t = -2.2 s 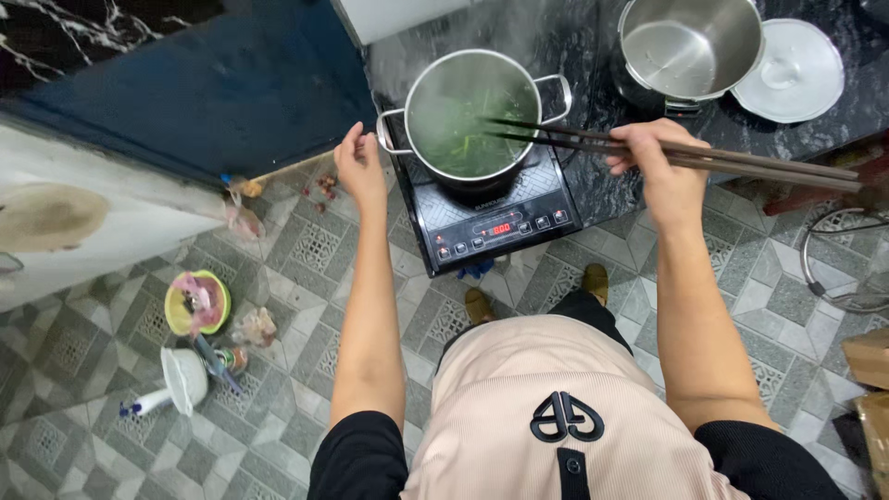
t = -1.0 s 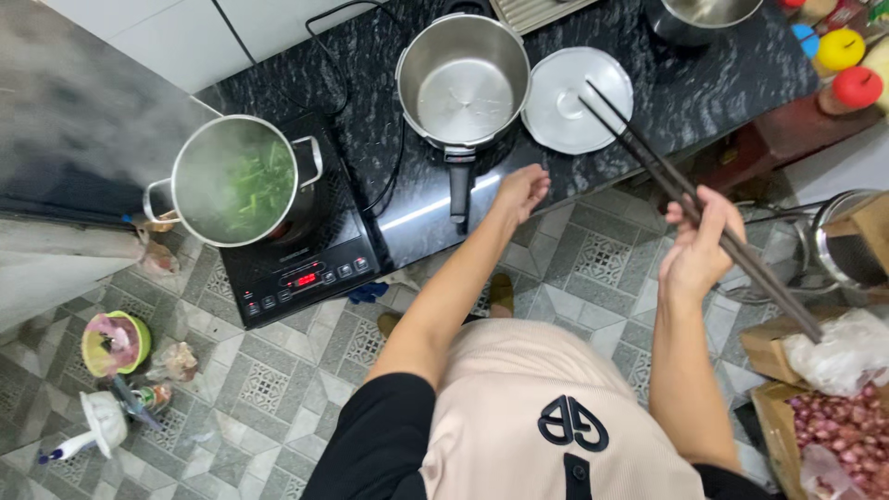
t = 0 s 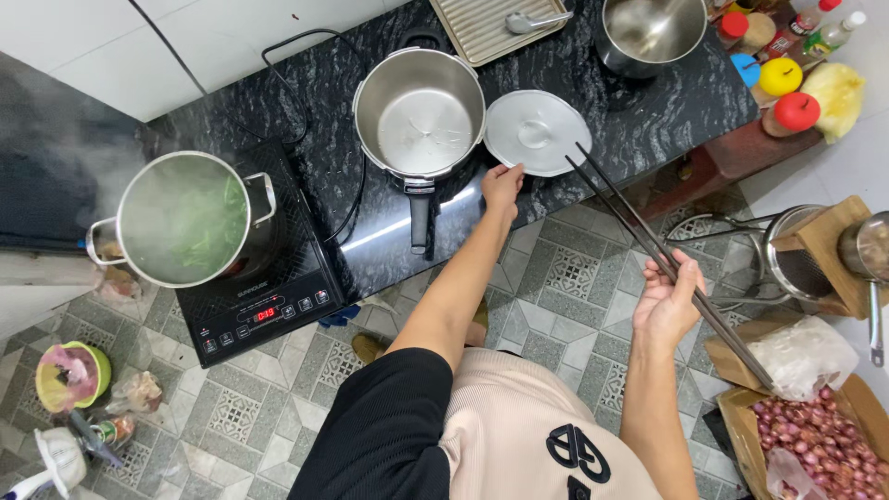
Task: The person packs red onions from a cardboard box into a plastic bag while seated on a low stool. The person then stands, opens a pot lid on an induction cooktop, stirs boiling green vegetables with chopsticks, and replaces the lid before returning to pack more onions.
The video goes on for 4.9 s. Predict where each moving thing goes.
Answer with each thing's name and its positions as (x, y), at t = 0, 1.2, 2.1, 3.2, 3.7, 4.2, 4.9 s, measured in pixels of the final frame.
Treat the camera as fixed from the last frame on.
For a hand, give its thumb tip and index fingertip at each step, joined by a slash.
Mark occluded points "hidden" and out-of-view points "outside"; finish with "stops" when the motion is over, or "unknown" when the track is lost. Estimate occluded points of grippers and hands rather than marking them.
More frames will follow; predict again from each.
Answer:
pair of long dark chopsticks: (667, 264) (458, 202) (432, 250) (435, 268) (430, 269) stops
round aluminium pot lid: (536, 132) (100, 268) (150, 245) (176, 224) stops
left hand: (523, 161)/(515, 161) (96, 301)/(75, 292) (185, 299)/(182, 296) (173, 235)/(166, 225) stops
right hand: (695, 265)/(678, 255) (464, 216)/(450, 211) (423, 269)/(409, 262) (425, 280)/(412, 273) (416, 278)/(404, 274) stops

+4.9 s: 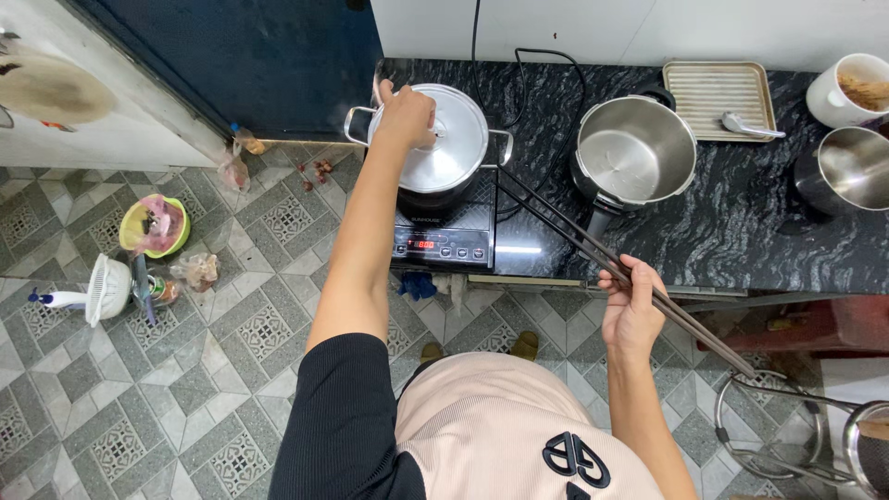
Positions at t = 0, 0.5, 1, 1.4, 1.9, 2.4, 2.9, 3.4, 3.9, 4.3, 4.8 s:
pair of long dark chopsticks: (622, 274) (600, 250) (492, 189) (489, 169) stops
left hand: (423, 139)/(425, 131) (436, 131)/(437, 109) (428, 206)/(424, 190) (473, 245)/(485, 238) (480, 241)/(487, 231) (449, 226)/(463, 222) (342, 204)/(348, 190) (342, 209)/(344, 195) (340, 209)/(341, 195) (337, 207)/(340, 193) (375, 227)/(359, 200)
right hand: (643, 266)/(627, 259) (599, 245)/(587, 227) (487, 197)/(484, 180) (486, 190)/(477, 169) (499, 191)/(484, 171) (435, 143)/(435, 139) (432, 129)/(433, 126) (429, 139)/(432, 124) (436, 133)/(438, 123) (430, 134)/(432, 126) (434, 207)/(434, 195)

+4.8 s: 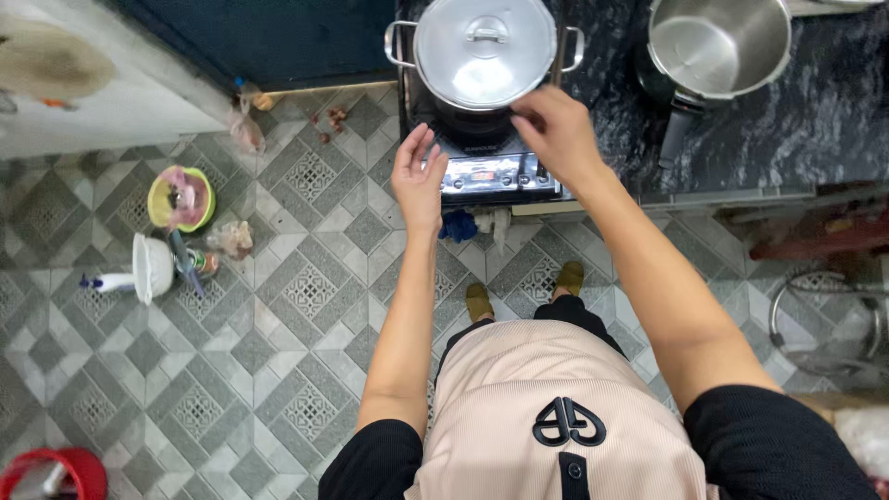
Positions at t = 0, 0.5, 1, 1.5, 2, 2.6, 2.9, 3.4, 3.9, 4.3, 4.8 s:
left hand: (445, 156)/(423, 128) (489, 174)/(475, 156) (752, 337)/(766, 323) outside outside outside outside outside outside outside outside
right hand: (518, 121)/(518, 106) (635, 226)/(631, 220) (762, 426)/(762, 414) outside outside outside outside outside outside outside outside

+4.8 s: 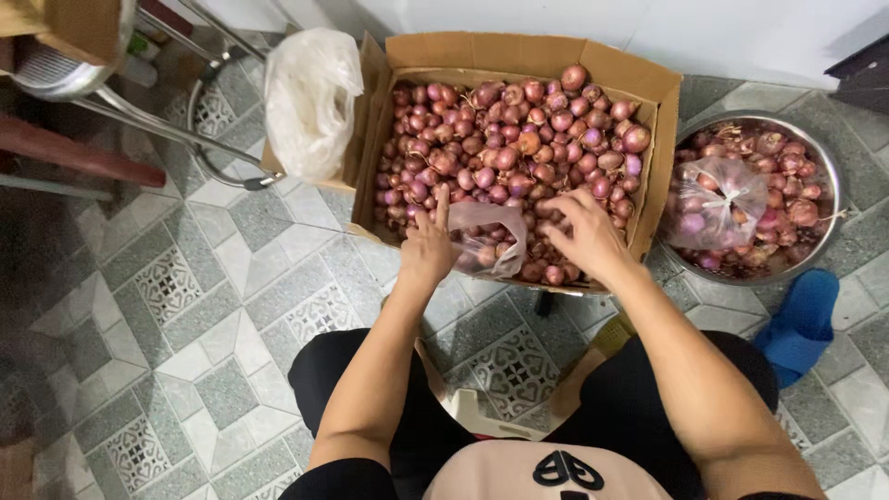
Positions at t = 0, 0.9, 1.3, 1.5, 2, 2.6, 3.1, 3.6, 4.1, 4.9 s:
handful of red onions: hidden hidden hidden hidden (568, 189) (536, 190) (551, 180) (546, 145) (531, 151) (469, 213)
left hand: (448, 250)/(436, 186) (440, 241)/(428, 216) (449, 246)/(452, 244) (453, 241)/(458, 237) (455, 236)/(438, 209) (459, 233)/(449, 207) (458, 231)/(450, 205) (452, 213)/(442, 192) (444, 206)/(434, 188) (420, 204)/(445, 194)
right hand: (546, 230)/(548, 205) (542, 218)/(548, 201) (539, 222)/(531, 203) (540, 213)/(533, 196) (552, 180)/(549, 184) (513, 202)/(514, 177) (557, 159)/(551, 139) (531, 161)/(526, 141) (529, 130)/(532, 119) (461, 225)/(470, 204)

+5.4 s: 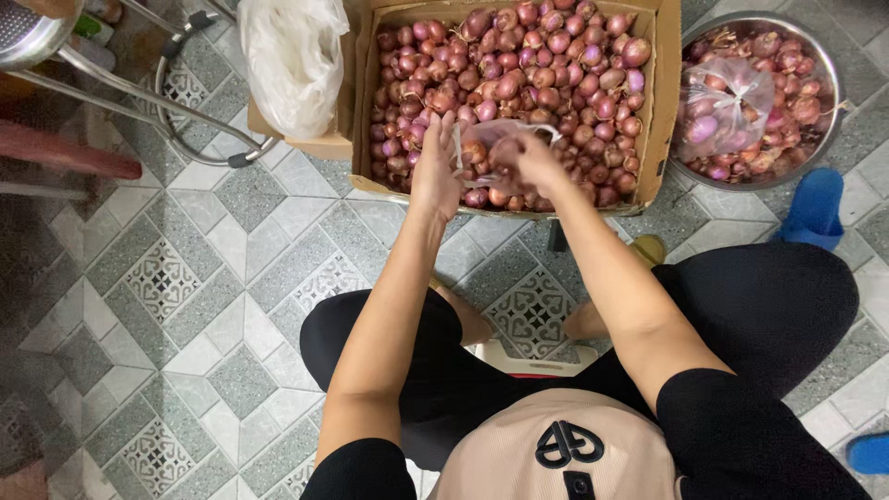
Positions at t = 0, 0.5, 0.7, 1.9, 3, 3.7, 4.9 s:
handful of red onions: hidden hidden hidden hidden (606, 139) (639, 107) (482, 149)
right hand: (494, 156)/(493, 151) (509, 139)/(508, 138) (507, 134)/(501, 138) (586, 149)/(589, 132) (596, 139)/(601, 138) (620, 91)/(612, 93) (461, 157)/(460, 146)

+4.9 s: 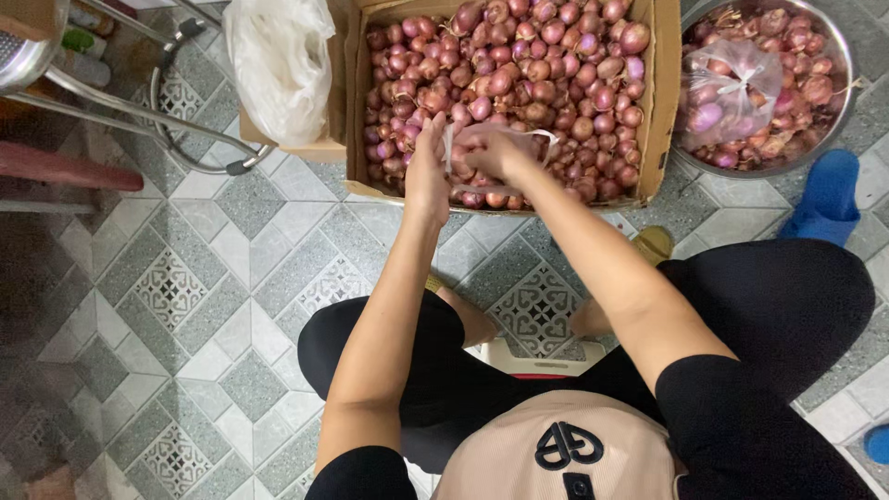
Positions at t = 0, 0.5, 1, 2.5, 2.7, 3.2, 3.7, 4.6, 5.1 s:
small open clear plastic bag: (497, 160) (492, 160) (494, 161) (486, 152) (486, 151) (487, 150) stops
handful of red onions: hidden hidden hidden hidden (549, 76) (566, 28) (545, 71) (558, 36) (558, 37)
right hand: (454, 159)/(452, 148) (483, 128)/(473, 123) (456, 191)/(456, 169) (534, 113)/(535, 77) (536, 109)/(537, 67) (582, 10)/(569, 16) (541, 91)/(529, 64) (532, 61)/(540, 41) (540, 33)/(549, 26)

